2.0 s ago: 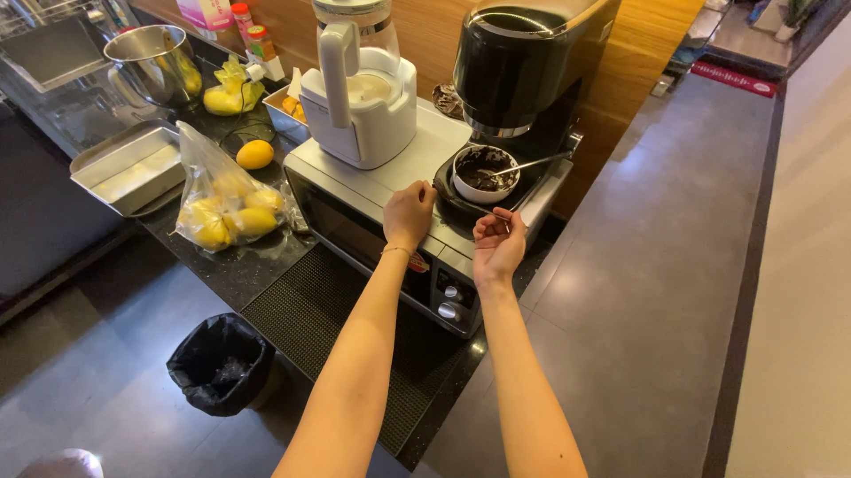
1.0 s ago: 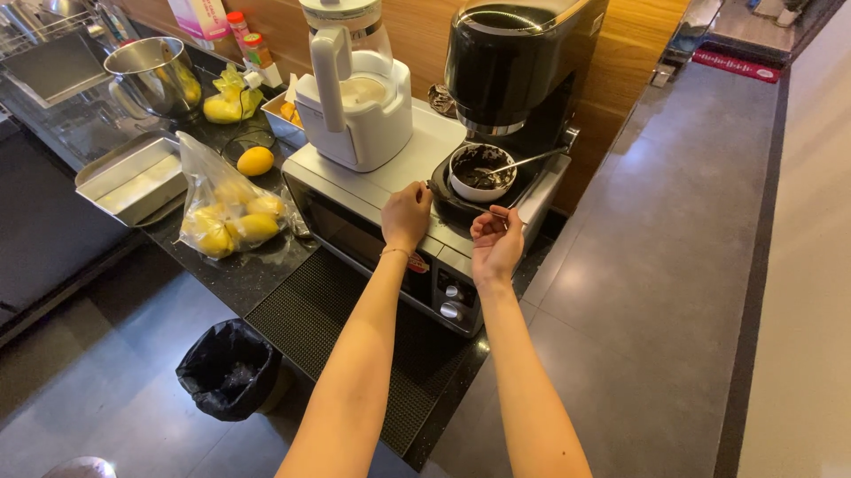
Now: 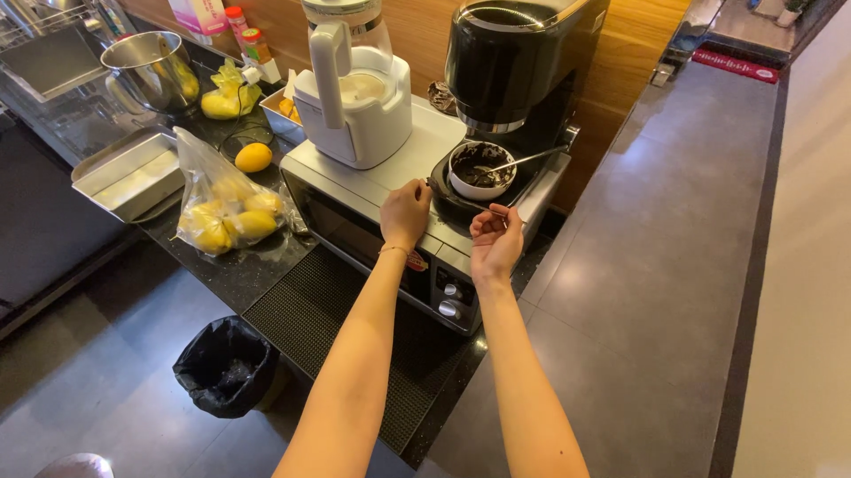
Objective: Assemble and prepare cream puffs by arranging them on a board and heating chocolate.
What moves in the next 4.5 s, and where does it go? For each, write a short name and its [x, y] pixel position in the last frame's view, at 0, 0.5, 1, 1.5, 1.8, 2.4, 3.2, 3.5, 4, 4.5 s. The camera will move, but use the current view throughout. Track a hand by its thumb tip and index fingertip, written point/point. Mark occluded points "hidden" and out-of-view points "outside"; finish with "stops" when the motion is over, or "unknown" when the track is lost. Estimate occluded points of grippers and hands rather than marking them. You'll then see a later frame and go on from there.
long metal spoon: [496, 214] [496, 214] [495, 213] [495, 212] [494, 213] [486, 211] [496, 223] [526, 240] [552, 351] hidden
microwave door: [351, 235] [351, 235] [351, 235] [351, 235] [351, 235] [351, 235] [332, 263] [291, 293] [270, 266] [270, 266]
left hand: [426, 181]/[424, 193] [425, 180]/[423, 194] [425, 180]/[423, 193] [424, 180]/[423, 194] [423, 182]/[422, 196] [442, 310]/[465, 324] [367, 356]/[398, 340] [281, 396]/[312, 382] [437, 215]/[409, 190] [432, 205]/[423, 196]
right hand: [515, 208]/[494, 208] [514, 207]/[493, 208] [515, 207]/[493, 208] [514, 206]/[493, 207] [513, 208]/[492, 209] [519, 209]/[496, 209] [535, 222]/[515, 225] [569, 241]/[551, 247] [598, 364]/[569, 359] unknown

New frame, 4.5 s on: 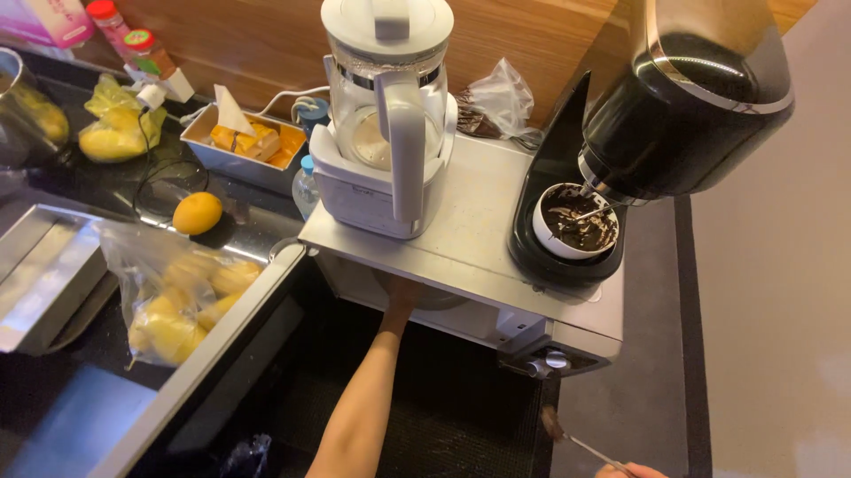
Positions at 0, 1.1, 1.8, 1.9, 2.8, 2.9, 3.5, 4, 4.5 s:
left hand: [433, 266]/[416, 253] outside outside outside outside outside outside outside outside

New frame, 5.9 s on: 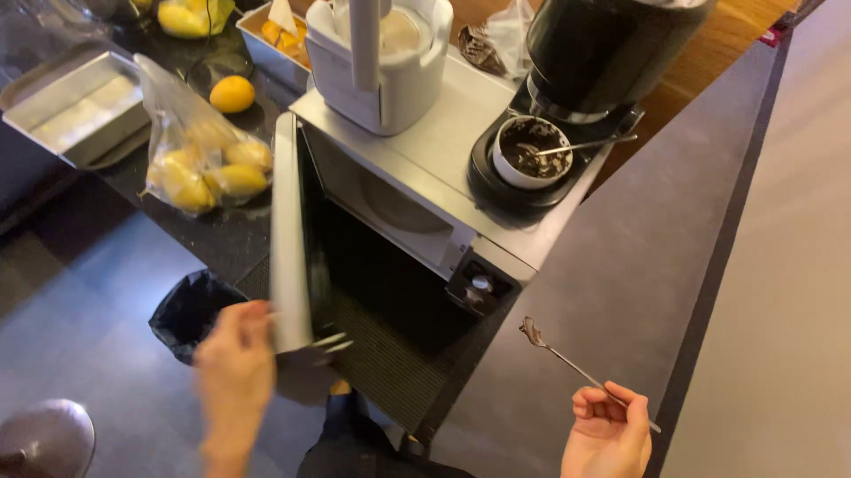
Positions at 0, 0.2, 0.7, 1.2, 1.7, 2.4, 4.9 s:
long metal spoon: [585, 376] [607, 392] [265, 375] outside outside hidden outside
microwave door: [299, 239] [376, 202] [492, 98] stops
left hand: [258, 308]/[261, 310] [410, 299]/[431, 307] [456, 302]/[457, 301] outside unknown
right hand: [649, 405]/[614, 389] [666, 420]/[629, 404] unknown

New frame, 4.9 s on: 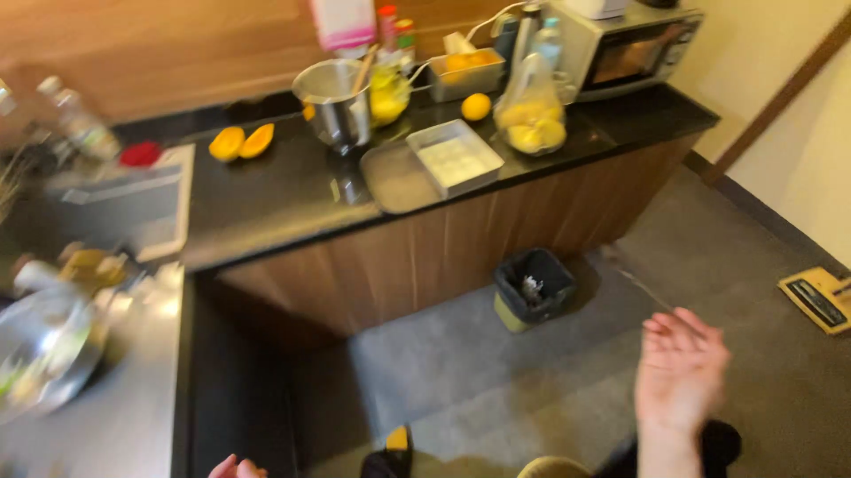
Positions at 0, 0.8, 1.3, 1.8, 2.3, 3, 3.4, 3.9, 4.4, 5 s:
long metal spoon: [654, 297] outside outside outside outside outside outside [695, 65] outside outside
microwave door: [628, 58] [628, 58] [628, 58] [628, 58] [628, 58] [551, 170] [549, 229] stops
paper cup of melted chocolate: hidden hidden hidden hidden hidden hidden hidden hidden [651, 81] [770, 84]
silver microwave timer knob: hidden [667, 31] [667, 31] [686, 72] [723, 44] [747, 13] stops
left hand: [241, 448]/[241, 447] [741, 44]/[740, 37] [693, 30]/[691, 34] [664, 85]/[676, 85] [679, 89]/[692, 81] [687, 162]/[677, 147] [672, 58]/[660, 60] [605, 55]/[588, 54] [721, 16]/[693, 10] outside
right hand: [721, 331]/[687, 320] outside outside outside outside outside outside [715, 55]/[710, 65] outside outside

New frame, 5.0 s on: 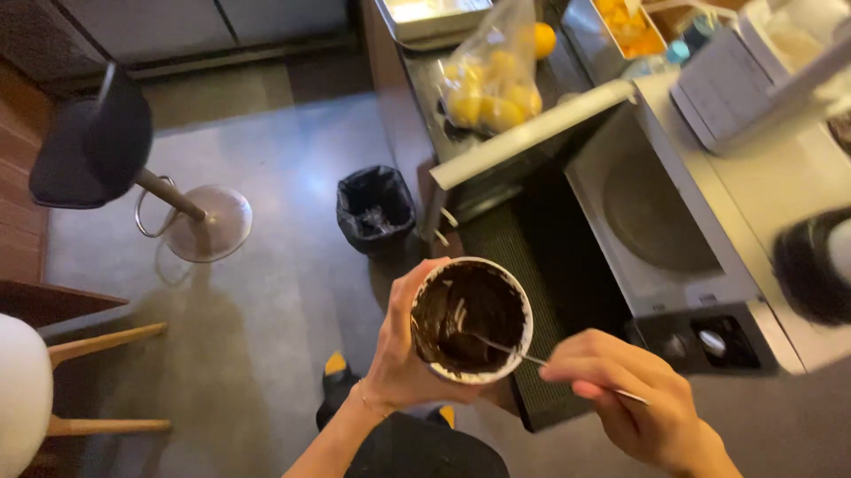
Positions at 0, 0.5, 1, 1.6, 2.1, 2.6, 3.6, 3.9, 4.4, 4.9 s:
long metal spoon: [539, 361] [322, 130] outside outside outside outside outside outside outside outside
microwave door: [535, 149] [554, 214] hidden hidden hidden hidden hidden hidden hidden hidden
paper cup of melted chocolate: [471, 320] [329, 203] outside outside outside outside outside stops
left hand: [491, 380]/[428, 264] [303, 224]/[212, 116] outside outside outside outside outside outside outside outside
right hand: [570, 370]/[558, 358] [556, 160]/[558, 185] outside outside outside outside outside outside outside outside

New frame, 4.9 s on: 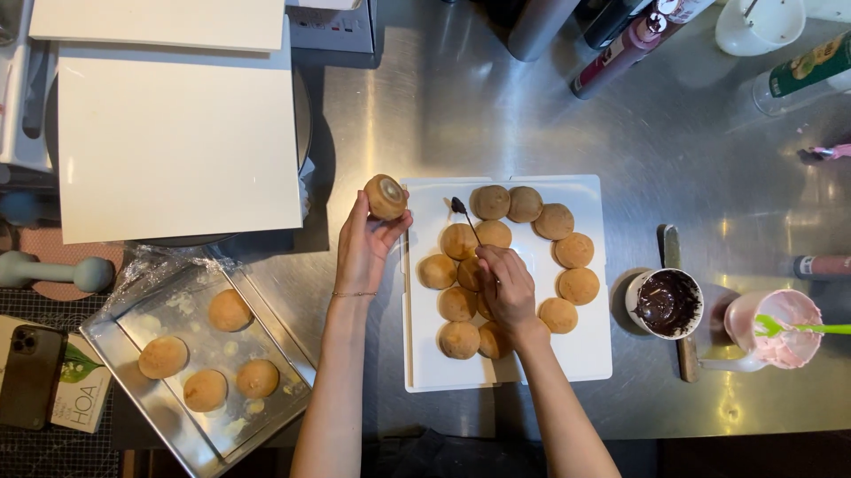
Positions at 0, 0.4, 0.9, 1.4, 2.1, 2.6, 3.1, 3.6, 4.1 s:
long metal spoon: [476, 238] [479, 237] [523, 237] [677, 305] [680, 361] [654, 340] [538, 242] [504, 233] [525, 233]
round golden cream puff: [386, 197] [398, 202] [406, 197] [454, 209] stops
round golden cream puff: [492, 202] [492, 202] [492, 202] [492, 202] [491, 210] [486, 179] [407, 180] [456, 172] [451, 163]
left hand: [356, 194]/[393, 189] [382, 201]/[399, 195] [411, 197]/[399, 183] [469, 220]/[445, 195] [500, 231]/[499, 192] [502, 179]/[481, 153] [399, 174]/[406, 160] [471, 165]/[459, 156] [468, 167]/[442, 143]
right hand: [481, 259]/[481, 250] [485, 255]/[486, 250] [572, 248]/[544, 247] [744, 355]/[705, 336] [687, 373]/[678, 366] [679, 366]/[670, 359] [558, 262]/[548, 255] [512, 252]/[514, 249] [539, 248]/[531, 244]

